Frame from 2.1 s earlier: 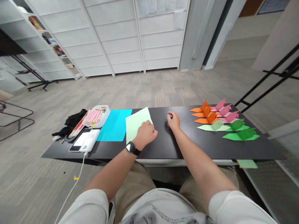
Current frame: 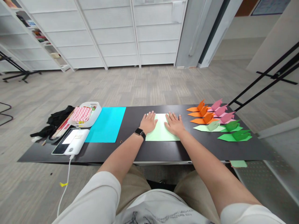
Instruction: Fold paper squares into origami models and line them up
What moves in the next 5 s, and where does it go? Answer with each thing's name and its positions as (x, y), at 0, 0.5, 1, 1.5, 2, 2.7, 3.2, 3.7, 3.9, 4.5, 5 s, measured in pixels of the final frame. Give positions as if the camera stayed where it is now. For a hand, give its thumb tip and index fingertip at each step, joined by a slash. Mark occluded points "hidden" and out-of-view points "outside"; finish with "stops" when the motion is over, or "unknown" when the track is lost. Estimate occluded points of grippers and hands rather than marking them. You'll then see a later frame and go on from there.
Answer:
light green paper square: (162, 127) (162, 127) (162, 127) (161, 127) (161, 127) (161, 128) (161, 123) (159, 120) (159, 121) (159, 124) (158, 126)
left hand: (156, 120)/(156, 114) (161, 136)/(161, 126) (162, 137)/(161, 125) (158, 137)/(157, 123) (152, 141)/(153, 138) (147, 141)/(149, 134) (145, 129)/(147, 129) (145, 127)/(146, 126) (144, 127)/(143, 128) (137, 121)/(135, 114) (161, 131)/(165, 124)
right hand: (165, 122)/(166, 115) (169, 119)/(168, 113) (177, 135)/(177, 125) (174, 135)/(171, 129) (174, 135)/(172, 128) (180, 134)/(176, 132) (178, 128)/(175, 126) (175, 126)/(173, 126) (174, 126)/(174, 127) (172, 126)/(172, 122) (172, 128)/(175, 114)

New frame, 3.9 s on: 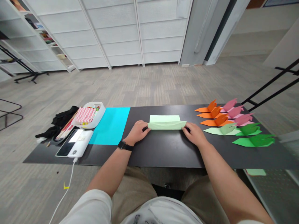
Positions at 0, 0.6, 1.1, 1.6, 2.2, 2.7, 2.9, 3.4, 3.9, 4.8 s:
light green paper square: (166, 123) (166, 126) (165, 128) (164, 128) (163, 128) (164, 129) (165, 129) (165, 129) (164, 129) (159, 129)
left hand: (150, 129)/(149, 130) (143, 123)/(140, 115) (169, 134)/(173, 127) (166, 135)/(169, 127) (164, 133)/(166, 126) (164, 133)/(167, 126) (165, 134)/(167, 127) (165, 134)/(167, 127) (165, 134)/(167, 126) (149, 135)/(152, 126)
right hand: (183, 128)/(182, 130) (181, 129)/(180, 124) (181, 131)/(184, 116) (180, 131)/(179, 118) (180, 129)/(179, 124) (171, 133)/(170, 130) (169, 134)/(169, 131) (187, 132)/(185, 126) (168, 130)/(165, 127) (169, 132)/(166, 128)

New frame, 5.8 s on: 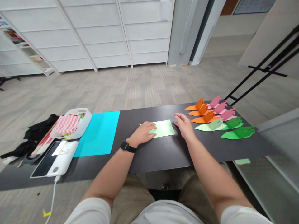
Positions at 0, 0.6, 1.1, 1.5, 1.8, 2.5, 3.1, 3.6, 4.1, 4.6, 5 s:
light green paper square: (158, 129) (159, 128) (164, 125) (163, 126) (162, 126) (162, 127) (158, 128) stops
left hand: (156, 134)/(157, 130) (155, 134)/(157, 130) (154, 134)/(157, 129) (155, 134)/(159, 131) (154, 133)/(160, 130) (155, 134)/(154, 130) (154, 135)/(153, 130) (152, 134)/(152, 131) (151, 130)/(151, 132) (150, 130)/(151, 130) (149, 130)/(150, 129)

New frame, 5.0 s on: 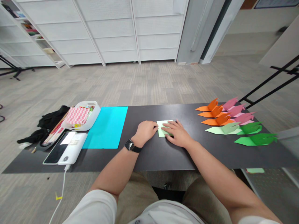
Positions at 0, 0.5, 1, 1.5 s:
left hand: (158, 128)/(158, 128) (160, 134)/(160, 129) (162, 131)/(161, 128) (165, 135)/(166, 130)
right hand: (167, 135)/(161, 129) (170, 130)/(166, 125) stops

